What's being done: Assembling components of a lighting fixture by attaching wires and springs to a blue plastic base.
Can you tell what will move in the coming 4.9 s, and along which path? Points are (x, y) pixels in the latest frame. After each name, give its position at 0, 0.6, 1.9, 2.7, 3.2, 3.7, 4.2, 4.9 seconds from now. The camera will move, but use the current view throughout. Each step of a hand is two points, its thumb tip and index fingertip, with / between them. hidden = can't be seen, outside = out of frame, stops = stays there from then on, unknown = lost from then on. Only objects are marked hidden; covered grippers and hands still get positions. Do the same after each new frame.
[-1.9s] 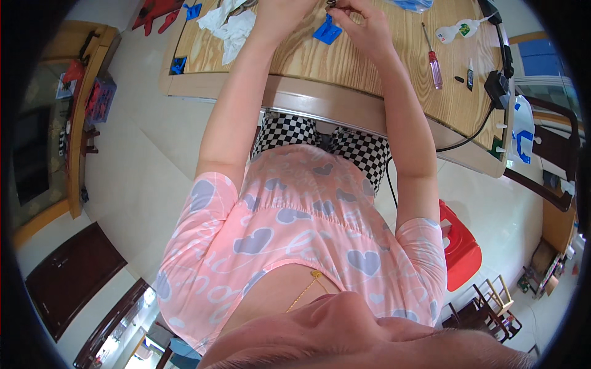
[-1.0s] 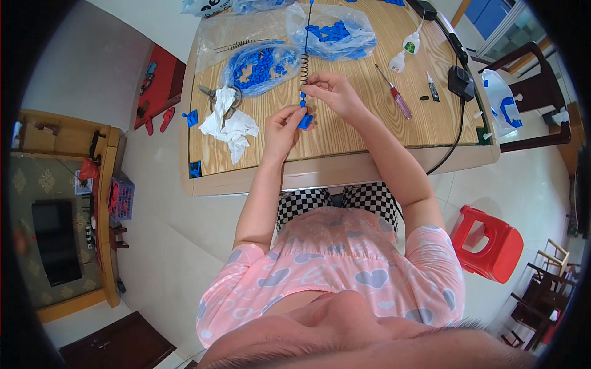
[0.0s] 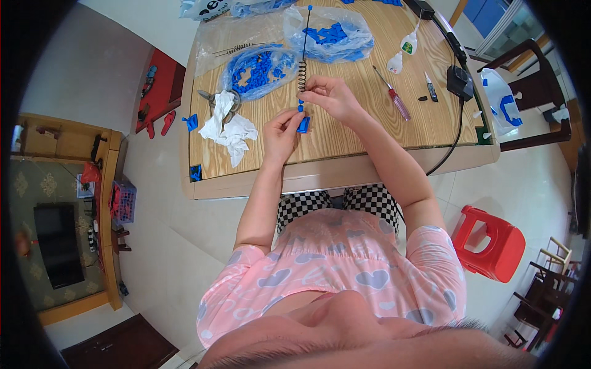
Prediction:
left hand: (301, 116)/(304, 114) (302, 116)/(303, 113) (300, 82)/(298, 74) (297, 83)/(295, 77) (295, 85)/(295, 75) (296, 91)/(293, 77) (296, 95)/(293, 74) (296, 95)/(294, 87)
right hand: (301, 96)/(301, 95) (301, 97)/(302, 96) (303, 96)/(302, 92) (301, 94)/(301, 89) (302, 97)/(301, 89) (302, 93)/(306, 78) (303, 94)/(305, 78) (307, 86)/(309, 72)

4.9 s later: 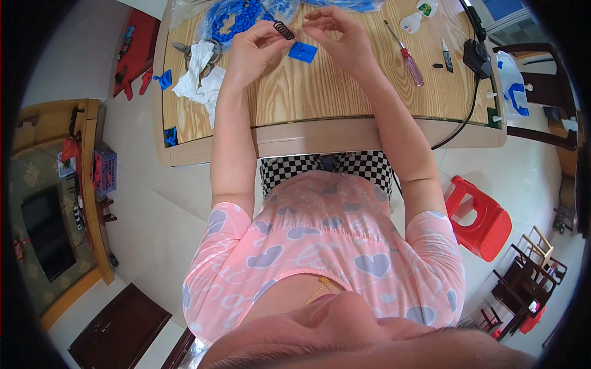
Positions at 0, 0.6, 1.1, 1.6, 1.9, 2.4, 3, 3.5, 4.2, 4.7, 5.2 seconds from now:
blue plastic base with black spring and wire rod: (297, 45) (299, 53) (296, 50) (290, 54) (270, 52) (261, 54) stops
small white glue bottle: (411, 23) (411, 23) (411, 23) (413, 14) (329, 26) (297, 44) (294, 45) (291, 44) stops
left hand: (290, 43)/(288, 35) (297, 46)/(297, 34) (293, 45)/(292, 35) (287, 46)/(288, 39) (266, 47)/(265, 38) (258, 47)/(257, 41) stops
right hand: (305, 33)/(308, 18) (291, 37)/(295, 25) (389, 16)/(398, 3) (407, 21)/(416, 17) (331, 33)/(331, 21) (305, 48)/(297, 37) (302, 49)/(292, 36) (300, 48)/(291, 34) stops

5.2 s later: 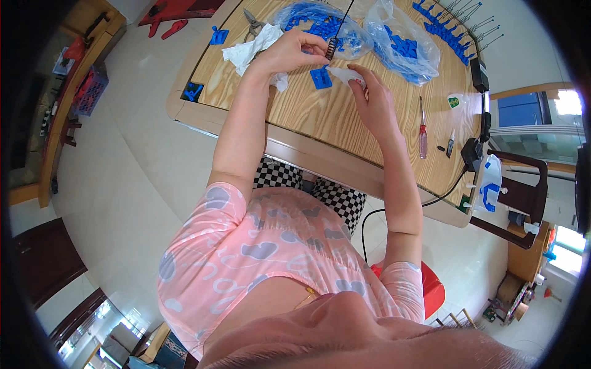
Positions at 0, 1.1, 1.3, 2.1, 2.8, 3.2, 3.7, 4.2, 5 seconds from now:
small white glue bottle: (346, 76) (346, 77) (347, 77) (364, 82) (443, 105) (436, 105) (438, 109) stops
right hand: (354, 83)/(354, 68) (350, 83)/(352, 69) (349, 83)/(352, 69) (371, 87)/(370, 73) (439, 111)/(447, 103) (434, 112)/(440, 109) (441, 116)/(447, 115) (330, 83)/(331, 73) (328, 76)/(330, 71)

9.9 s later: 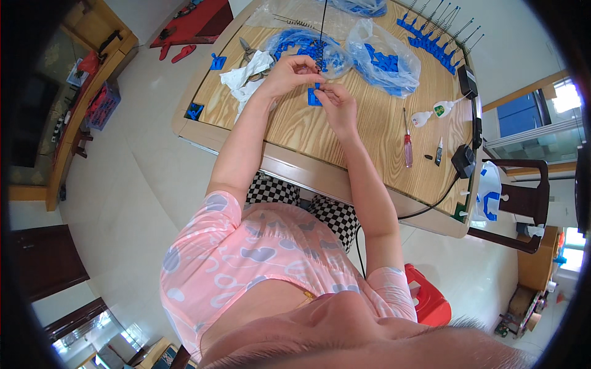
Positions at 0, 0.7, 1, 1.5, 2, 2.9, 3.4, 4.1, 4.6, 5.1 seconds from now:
left hand: (319, 79)/(317, 73) (319, 79)/(317, 73) (319, 77)/(317, 73) (317, 75)/(317, 68) (326, 82)/(324, 76) (330, 88)/(331, 79) (319, 107)/(323, 91) (320, 97)/(321, 88) (318, 107)/(321, 90) (319, 108)/(324, 91)
right hand: (315, 93)/(318, 89) (315, 92)/(318, 89) (315, 93)/(318, 89) (317, 94)/(320, 90) (343, 87)/(347, 74) (331, 73)/(337, 66) (328, 72)/(335, 63) (331, 65)/(335, 57) (330, 62)/(336, 57) (338, 69)/(344, 67)

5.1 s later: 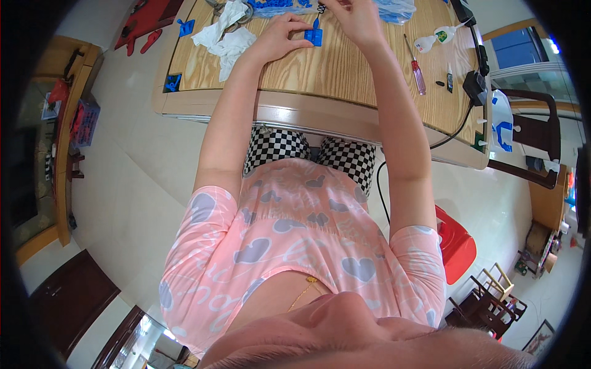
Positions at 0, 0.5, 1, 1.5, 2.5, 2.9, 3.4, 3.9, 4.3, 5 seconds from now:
blue plastic base with black spring and wire rod: (316, 26) (317, 26) (315, 29) (315, 30) (315, 31) (317, 31) (313, 35) stops
left hand: (310, 46)/(312, 28) (312, 46)/(313, 28) (308, 18)/(310, 15) (311, 21)/(311, 19) (310, 22)/(311, 17) (311, 23)/(312, 17) (310, 26)/(309, 20) stops
right hand: outside outside (321, 1)/outside outside (317, 2)/outside outside outside/(304, 2) stops

